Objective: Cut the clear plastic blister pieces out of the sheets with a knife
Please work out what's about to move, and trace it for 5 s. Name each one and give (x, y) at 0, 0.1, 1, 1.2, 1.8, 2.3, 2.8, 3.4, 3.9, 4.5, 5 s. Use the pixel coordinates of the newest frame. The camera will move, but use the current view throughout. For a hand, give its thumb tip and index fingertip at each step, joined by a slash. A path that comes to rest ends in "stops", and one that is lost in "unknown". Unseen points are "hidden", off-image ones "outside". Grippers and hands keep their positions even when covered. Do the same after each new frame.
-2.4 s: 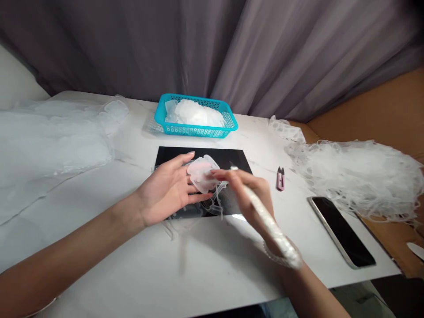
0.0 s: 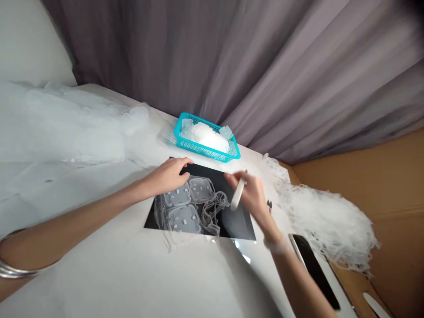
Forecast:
white craft knife: (238, 192) (230, 234) (268, 204) (262, 210) (243, 230) (295, 207) (235, 199) (227, 198) (223, 205) (262, 176) (282, 181)
clear plastic blister piece: (201, 188) (201, 188) (201, 188) (201, 188) (201, 188) (201, 188) (201, 188) (201, 188) (201, 188) (223, 181) (237, 177)
partly cut stringy plastic sheet: (192, 206) (192, 206) (203, 202) (204, 206) (209, 209) (212, 205) (203, 205) (203, 205) (203, 205) (212, 203) (205, 203)
left hand: (189, 173)/(194, 164) (188, 174)/(192, 165) (230, 171)/(228, 172) (209, 175)/(210, 172) (195, 179)/(193, 178) (192, 196)/(194, 190) (201, 214)/(204, 198) (201, 215)/(203, 199) (201, 217)/(200, 196) (198, 217)/(201, 197) (202, 198)/(204, 199)
right hand: (225, 172)/(230, 180) (217, 207)/(228, 214) (270, 193)/(267, 195) unknown

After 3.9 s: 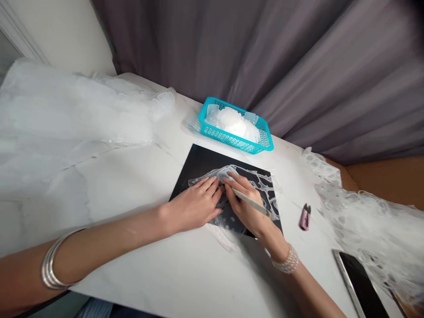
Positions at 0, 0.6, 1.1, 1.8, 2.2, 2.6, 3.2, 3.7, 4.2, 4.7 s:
white craft knife: (248, 201) (304, 172) (338, 182) (306, 198) (305, 213) (312, 229) (324, 229) (281, 164) (276, 169) (312, 214)
clear plastic blister piece: (226, 174) (252, 173) (272, 171) (249, 195) (226, 198) (228, 201) (254, 187) hidden hidden hidden
partly cut stringy plastic sheet: (224, 196) (235, 196) (227, 195) (226, 182) (226, 182) (226, 182) (226, 182) (223, 192) (225, 189) (226, 186)
left hand: (221, 209)/(222, 187) (218, 208)/(223, 187) (224, 189)/(227, 191) (238, 194)/(242, 193) (221, 168)/(240, 182) (221, 169)/(244, 184) (232, 192)/(234, 199) (227, 222)/(221, 230) (230, 232)/(233, 205) (229, 215)/(232, 189)
right hand: (226, 185)/(218, 180) (275, 167)/(268, 166) (314, 166)/(303, 164) (288, 183)/(271, 178) (287, 189)/(260, 180) (266, 192)/(278, 205) (270, 188)/(296, 203) (261, 145)/(277, 151) (255, 158)/(269, 163) (290, 182)/(275, 175)

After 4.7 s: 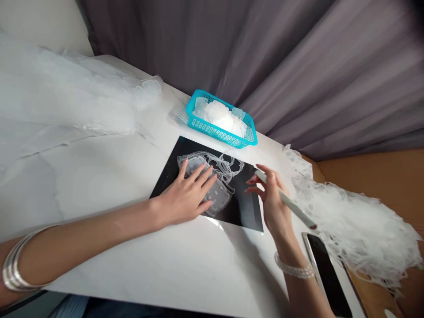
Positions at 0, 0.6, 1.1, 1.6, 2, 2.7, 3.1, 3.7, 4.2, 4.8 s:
white craft knife: (286, 200) (248, 228) (241, 241) (221, 259) (358, 210) (277, 229) (302, 213) (305, 215) (293, 214) (284, 219)
clear plastic blister piece: (219, 196) (219, 196) (219, 196) (219, 196) (295, 183) (212, 184) (215, 190) (219, 193) stops
partly cut stringy plastic sheet: (212, 177) (210, 175) (210, 175) (210, 175) (219, 181) (226, 175) stops
left hand: (214, 205)/(218, 180) (209, 233)/(209, 202) (207, 232)/(209, 203) (203, 230)/(206, 204) (204, 230)/(206, 203) (197, 159)/(219, 173) (195, 159)/(220, 176) (196, 160)/(222, 176) stops
right hand: (269, 172)/(257, 166) (214, 204)/(209, 204) (215, 210)/(208, 214) (204, 209)/(193, 199) (309, 177)/(317, 176) (250, 185)/(225, 178) (271, 176)/(266, 192) (268, 178)/(268, 195) (252, 181)/(255, 195) (233, 194)/(253, 202)

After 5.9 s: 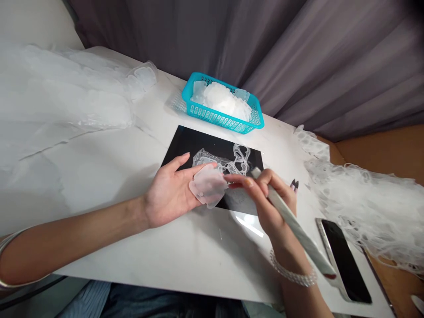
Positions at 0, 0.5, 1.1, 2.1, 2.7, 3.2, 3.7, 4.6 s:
white craft knife: (291, 221) (271, 205) (269, 154) (251, 167) (277, 199) (250, 197) (238, 193) (237, 212)
partly cut stringy plastic sheet: (224, 164) (224, 164) (219, 172) (225, 174) (228, 174) (227, 165) stops
left hand: (193, 153)/(217, 164) (193, 149)/(220, 158) (194, 169)/(205, 159) (218, 198)/(213, 162) (214, 218)/(212, 188) (210, 211)/(209, 184) (208, 210)/(208, 185) (202, 212)/(208, 186)
right hand: (246, 178)/(265, 196) (226, 180)/(249, 185) (251, 135)/(267, 140) (249, 156)/(253, 153) (265, 173)/(264, 181) (216, 179)/(215, 180) (210, 177)/(210, 185) (211, 185)/(210, 190)

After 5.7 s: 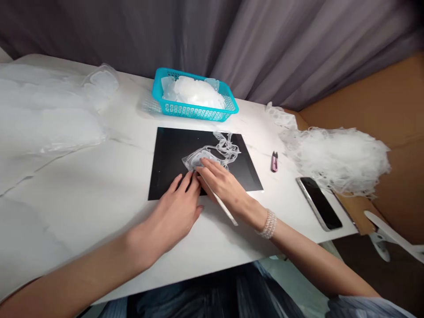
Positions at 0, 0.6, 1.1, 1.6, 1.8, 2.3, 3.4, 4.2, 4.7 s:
white craft knife: (217, 198) (318, 145) (274, 182) (244, 184) (238, 185) (246, 164) (248, 198) (254, 167) (209, 68)
clear plastic blister piece: (201, 159) (265, 143) (204, 163) (184, 161) (185, 161) (189, 158) (205, 157) (197, 166) (186, 57)
partly cut stringy plastic sheet: (215, 154) (230, 160) (225, 150) stops
left hand: (200, 201)/(201, 181) (198, 202)/(204, 180) (192, 148)/(208, 159) (200, 167)/(199, 164) (201, 168)/(200, 167) (204, 159)/(208, 163) (175, 146)/(193, 148) (182, 148)/(200, 153) (170, 142)/(182, 143)
right hand: (201, 177)/(197, 177) (276, 138)/(267, 139) (223, 150)/(204, 143) (209, 170)/(229, 167) (207, 169)/(224, 168) (237, 147)/(247, 152) (211, 166)/(234, 174) (211, 153)/(233, 158) (204, 51)/(219, 61)

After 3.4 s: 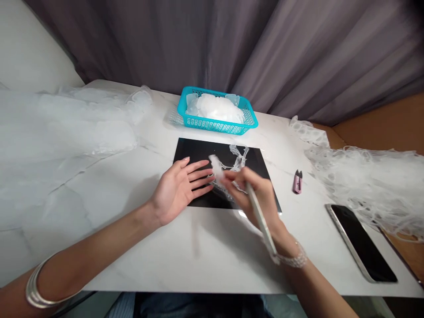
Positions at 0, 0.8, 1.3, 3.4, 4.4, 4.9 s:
white craft knife: (260, 219) (270, 186) (230, 86) hidden hidden outside
clear plastic blister piece: (218, 170) (211, 178) (210, 79) hidden hidden hidden
left hand: (191, 157)/(209, 160) (198, 159)/(214, 165) (187, 153)/(198, 154) (99, 144)/(99, 131) unknown
right hand: (224, 180)/(247, 191) (225, 167)/(247, 173) (226, 73)/(240, 80) unknown

